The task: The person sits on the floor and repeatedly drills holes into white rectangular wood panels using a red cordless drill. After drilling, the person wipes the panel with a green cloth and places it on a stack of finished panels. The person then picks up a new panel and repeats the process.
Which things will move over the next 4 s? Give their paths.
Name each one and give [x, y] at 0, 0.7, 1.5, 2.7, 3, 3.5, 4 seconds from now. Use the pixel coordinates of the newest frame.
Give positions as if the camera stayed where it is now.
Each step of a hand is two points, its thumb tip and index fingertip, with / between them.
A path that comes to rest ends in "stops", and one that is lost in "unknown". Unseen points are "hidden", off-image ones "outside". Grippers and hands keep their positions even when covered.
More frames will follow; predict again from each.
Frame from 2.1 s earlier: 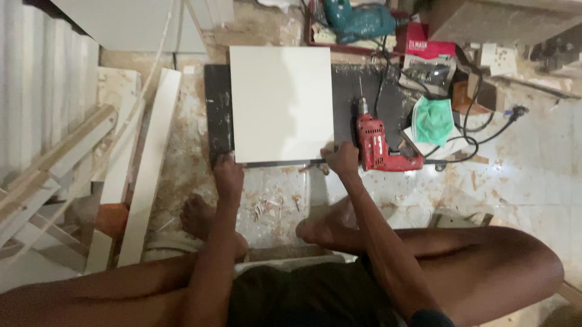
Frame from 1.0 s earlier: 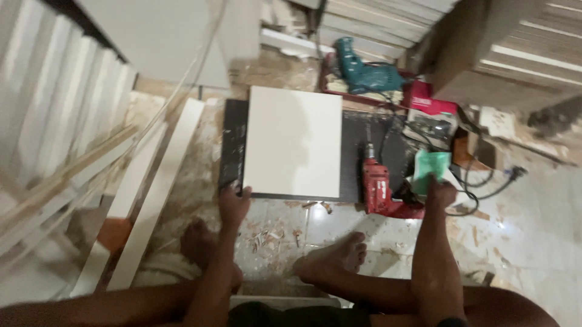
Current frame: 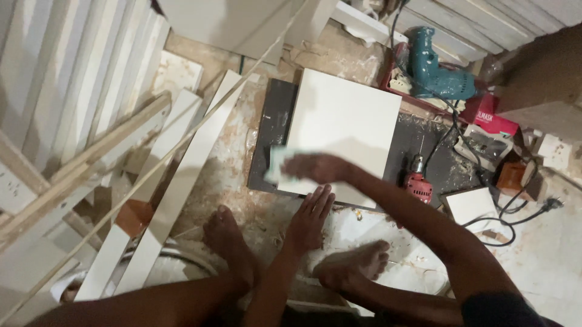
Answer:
red electric drill: [416, 191] [416, 191] [416, 191] [416, 191] [416, 191] [428, 204] [496, 251]
green face mask (wiping cloth): [282, 164] [314, 62] [386, 218] [470, 189] [473, 180] stops
left hand: [321, 230]/[334, 201] [323, 237]/[337, 198] [334, 238]/[345, 199] [311, 207]/[306, 172] [282, 191]/[268, 176] [274, 188]/[262, 188] [371, 197]/[375, 200]
right hand: [303, 172]/[289, 166] [309, 91]/[308, 70] [396, 220]/[386, 222] [481, 200]/[491, 202] [412, 254]/[434, 211] [429, 234]/[435, 206] [497, 277]/[502, 247]

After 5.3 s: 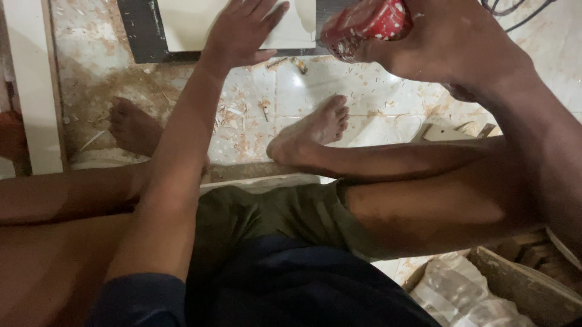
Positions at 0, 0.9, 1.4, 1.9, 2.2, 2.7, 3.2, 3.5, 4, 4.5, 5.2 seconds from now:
red electric drill: [371, 25] [348, 29] [337, 28] [340, 27] [372, 8] [372, 0] [358, 13] [344, 10] [343, 2] [346, 5] outside
left hand: [273, 55]/[286, 6] [271, 53]/[283, 5] [276, 45]/outside [271, 48]/[288, 0] [272, 34]/[288, 1] [274, 46]/[287, 4] [270, 38]/[286, 4] [268, 32]/outside [273, 32]/outside [276, 35]/outside [278, 61]/outside
right hand: [345, 50]/[350, 31] [328, 46]/[347, 6] [323, 41]/[339, 5] [333, 47]/[335, 15] [346, 36]/outside [358, 27]/outside [345, 28]/outside [325, 21]/outside [316, 11]/outside [326, 13]/outside outside

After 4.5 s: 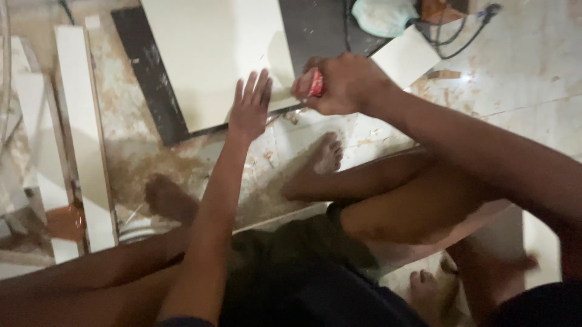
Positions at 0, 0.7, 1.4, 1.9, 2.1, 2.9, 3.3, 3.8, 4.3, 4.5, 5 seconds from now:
red electric drill: [310, 84] [354, 61] [200, 109] [163, 145] [163, 145] [159, 144] [158, 140] [163, 136] [149, 139] [144, 140] [152, 127]
left hand: [267, 105]/[271, 79] [272, 122]/[271, 79] [219, 129]/[221, 128] [228, 126]/[225, 128] [230, 123]/[226, 126] [233, 131]/[229, 130] [237, 131]/[236, 133] [235, 131]/[238, 136] [227, 126]/[230, 130] [229, 124]/[227, 129] [224, 125]/[220, 129]
right hand: [297, 96]/[311, 78] [334, 85]/[340, 61] [200, 135]/[196, 88] [168, 168]/[159, 133] [165, 167]/[157, 131] [166, 165]/[158, 130] [161, 159]/[157, 128] [161, 153]/[163, 122] [152, 161]/[155, 128] [146, 163]/[152, 133] [154, 154]/[153, 116]

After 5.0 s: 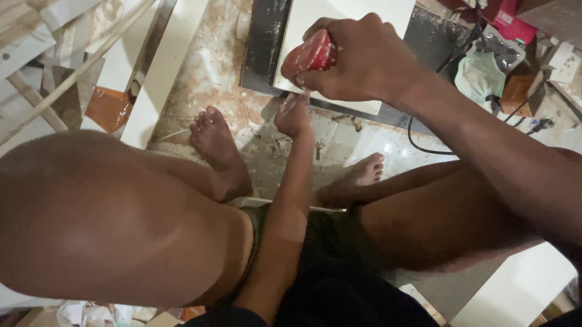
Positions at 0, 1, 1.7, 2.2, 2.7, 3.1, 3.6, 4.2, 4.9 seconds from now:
white rectangular wood panel: [350, 18] [350, 18] [350, 18] [350, 18] [350, 18] [350, 18] [350, 18] [350, 18] [344, 31]
red electric drill: [310, 55] [301, 59] [295, 63] [301, 43] [412, 63] [419, 111] [425, 105] [417, 94] [429, 103]
left hand: [304, 92]/[294, 95] [300, 97]/[295, 98] [304, 95]/[300, 102] [290, 92]/[292, 100] [301, 94]/[298, 94] [418, 72]/[403, 91] [399, 93]/[385, 89] [295, 74]/[267, 64] [275, 65]/[265, 66]
right hand: [303, 81]/[309, 46] [298, 74]/[303, 54] [294, 75]/[301, 48] [297, 59]/[309, 59] [397, 96]/[405, 40] [407, 152]/[413, 116] [407, 122]/[409, 110] [390, 101]/[422, 99] [369, 100]/[378, 100]

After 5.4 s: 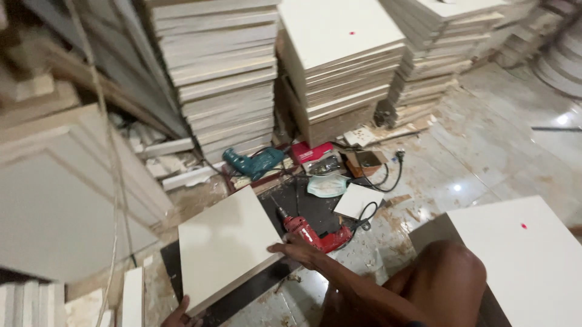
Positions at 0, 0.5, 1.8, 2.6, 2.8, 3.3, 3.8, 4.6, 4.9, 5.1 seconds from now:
white rectangular wood panel: [227, 247] [299, 167] [336, 13] hidden hidden hidden hidden hidden hidden hidden
white rectangular wood panel: [526, 265] [526, 265] [526, 265] [526, 265] [518, 269] [543, 265] [465, 168] [228, 206] [232, 240] [229, 242]
right hand: [268, 247]/[281, 239] [365, 185]/[377, 180] [402, 21]/[401, 37] [535, 209]/[545, 210] [570, 265]/outside outside [549, 187]/[563, 201] [275, 214]/[267, 191] [267, 214]/[263, 206] [262, 215]/[255, 208]

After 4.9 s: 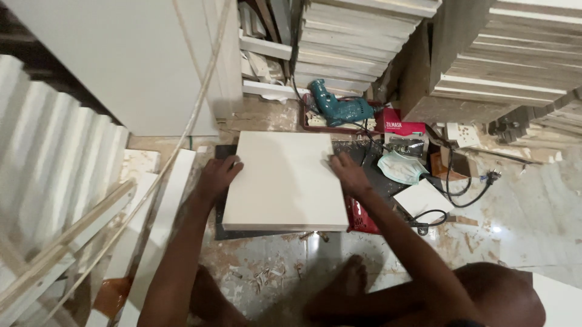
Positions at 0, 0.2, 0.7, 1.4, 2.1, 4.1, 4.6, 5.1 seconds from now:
white rectangular wood panel: [285, 180] [279, 179] [276, 177] stops
red electric drill: [359, 216] [359, 216] [359, 216] [359, 216] [359, 216] [379, 189] [342, 223] [340, 220]
left hand: [233, 165]/[237, 166] [239, 165]/[236, 169] [241, 159]/[241, 163] [237, 230]/[226, 223] [239, 234]/[229, 230] [290, 227]/[297, 204] [283, 226]/[293, 203] [283, 223]/[292, 204]
right hand: [330, 172]/[330, 162] [321, 169]/[318, 159] [315, 161]/[312, 156] [322, 223]/[326, 223] [319, 225]/[327, 222] [385, 201]/[379, 172] [341, 239]/[338, 210] [338, 235]/[338, 208]

